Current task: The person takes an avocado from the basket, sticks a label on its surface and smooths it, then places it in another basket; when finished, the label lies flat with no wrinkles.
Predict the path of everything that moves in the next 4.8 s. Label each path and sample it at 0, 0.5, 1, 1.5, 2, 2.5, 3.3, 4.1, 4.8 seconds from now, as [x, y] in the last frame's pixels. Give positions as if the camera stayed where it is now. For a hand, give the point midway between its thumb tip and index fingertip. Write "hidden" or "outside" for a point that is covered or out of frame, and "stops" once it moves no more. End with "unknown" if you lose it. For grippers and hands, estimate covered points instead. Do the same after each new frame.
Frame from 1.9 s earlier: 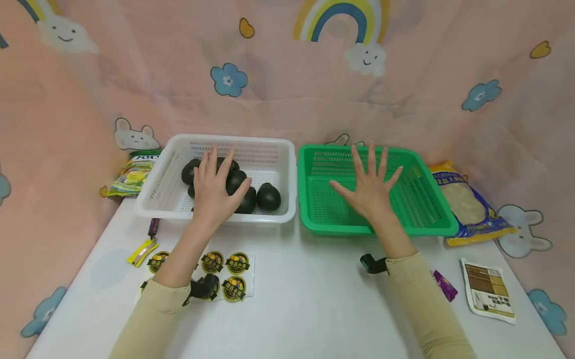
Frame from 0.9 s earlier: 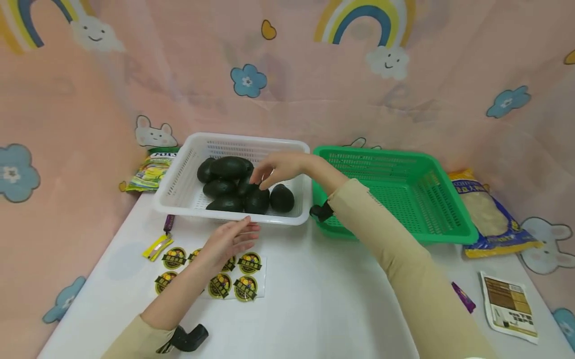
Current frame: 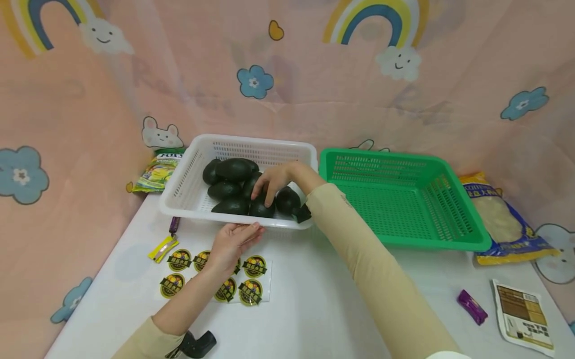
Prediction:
dark green avocado: [262, 205] [262, 205] [262, 205] [286, 202] [318, 271] [316, 278] [315, 271] stops
round yellow and black sticker: [254, 266] [254, 266] [254, 266] [254, 266] [254, 266] [254, 266] [254, 266] [254, 266] [257, 279]
left hand: [259, 224] [259, 224] [258, 224] [258, 223] [257, 223] [257, 222] [258, 223] [258, 256] [253, 282]
right hand: [260, 203] [261, 206] [262, 205] [287, 200] [321, 268] [316, 277] [313, 273] [314, 264] [272, 281]

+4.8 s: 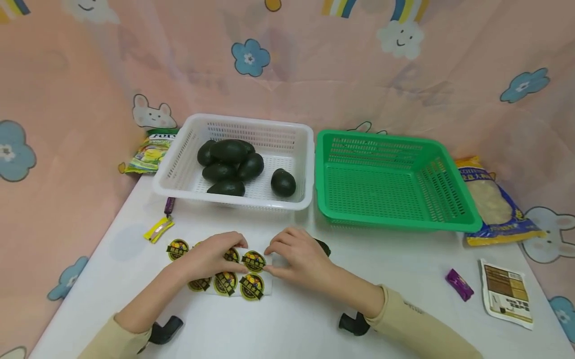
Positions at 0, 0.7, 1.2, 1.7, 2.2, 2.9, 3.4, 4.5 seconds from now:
dark green avocado: [318, 250] [318, 250] [318, 250] [318, 250] [309, 250] [311, 253] [313, 256] [349, 197]
round yellow and black sticker: [253, 261] [267, 258] [299, 250] [306, 248] [306, 250] [306, 253] [307, 254] hidden
round yellow and black sticker: [230, 257] [240, 248] [244, 246] stops
clear sheet of round stickers: [216, 268] [223, 259] [231, 253] stops
left hand: [249, 264] [260, 261] [291, 252] [297, 252] [303, 249] [314, 255] [315, 259] [360, 189]
right hand: [267, 263] [279, 255] [309, 246] [320, 248] [316, 248] [332, 236] [344, 225] [340, 217]

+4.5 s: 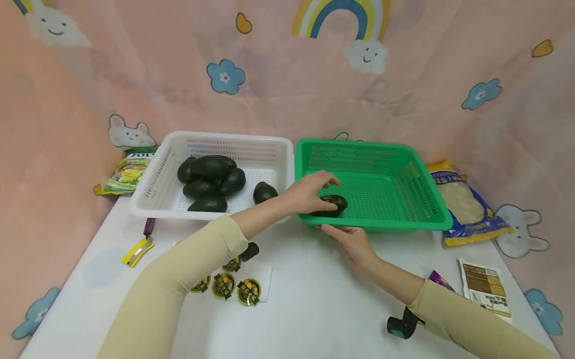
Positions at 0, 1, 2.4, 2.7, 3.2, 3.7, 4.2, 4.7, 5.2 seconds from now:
dark green avocado: [329, 205] [345, 205] stops
dark green avocado: [233, 182] [233, 182] [235, 196] [240, 199] [243, 183] [299, 225] [310, 265] [310, 268] [310, 279]
left hand: [340, 197] [234, 221] [232, 223] [232, 223] [232, 223] [232, 222] [232, 220] [232, 220] [237, 244]
right hand: [323, 226] [300, 239] [230, 190] [235, 197] [236, 182] [293, 228] [304, 268] [302, 267] [299, 266]

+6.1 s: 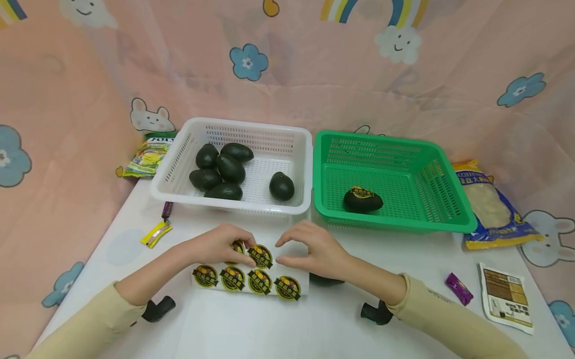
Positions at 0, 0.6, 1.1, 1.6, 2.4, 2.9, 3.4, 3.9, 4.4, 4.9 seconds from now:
dark green avocado: [323, 273] [323, 273] [323, 273] [323, 273] [326, 273] [326, 277] [339, 219] [341, 194] [347, 183] [347, 183]
round yellow and black sticker: [260, 256] [282, 246] [314, 261] [324, 270] [324, 272] [324, 274] [334, 214] [342, 193] [348, 176] [348, 176]
round yellow and black sticker: [236, 248] [230, 266] stops
clear sheet of round stickers: [247, 266] [241, 282] stops
left hand: [255, 262] [257, 264] [304, 259] [313, 270] [327, 275] [332, 280] [344, 223] [357, 182] [319, 236] [250, 212]
right hand: [280, 258] [297, 247] [328, 260] [340, 267] [340, 245] [344, 227] [346, 225] [342, 225] [342, 224] [311, 237]

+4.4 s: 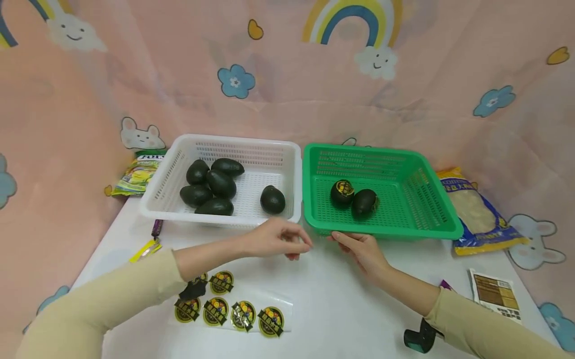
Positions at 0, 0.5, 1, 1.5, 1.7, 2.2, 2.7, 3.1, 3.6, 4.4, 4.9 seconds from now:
dark green avocado: [215, 207] [215, 207] [215, 207] [215, 207] [213, 208] [226, 208] [232, 205] [257, 191] [325, 261] [306, 264] [304, 257]
left hand: [310, 246] [240, 225] stops
right hand: [332, 234] [302, 247] [240, 178] [213, 197] [210, 203] [222, 208] [231, 207] [255, 191] [323, 257] [302, 265] [299, 259]

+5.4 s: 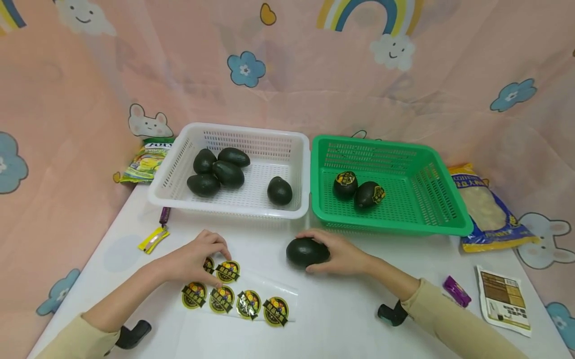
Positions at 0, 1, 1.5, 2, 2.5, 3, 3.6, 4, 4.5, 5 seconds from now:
round yellow and black sticker: [228, 271] [257, 274] [266, 285] [274, 278] [292, 261] [300, 248] [301, 247] [301, 246] [298, 248] [297, 251]
clear sheet of round stickers: [238, 288] [268, 293] [277, 302] [278, 297] stops
left hand: [228, 275] [257, 278] [264, 283] [257, 272] [284, 261] [292, 250] [303, 249] [304, 250] [309, 251] [307, 255]
right hand: [303, 254] [284, 273] [281, 281] [289, 275] [306, 259] [316, 249] [307, 248] [318, 244] [353, 235] [347, 228]

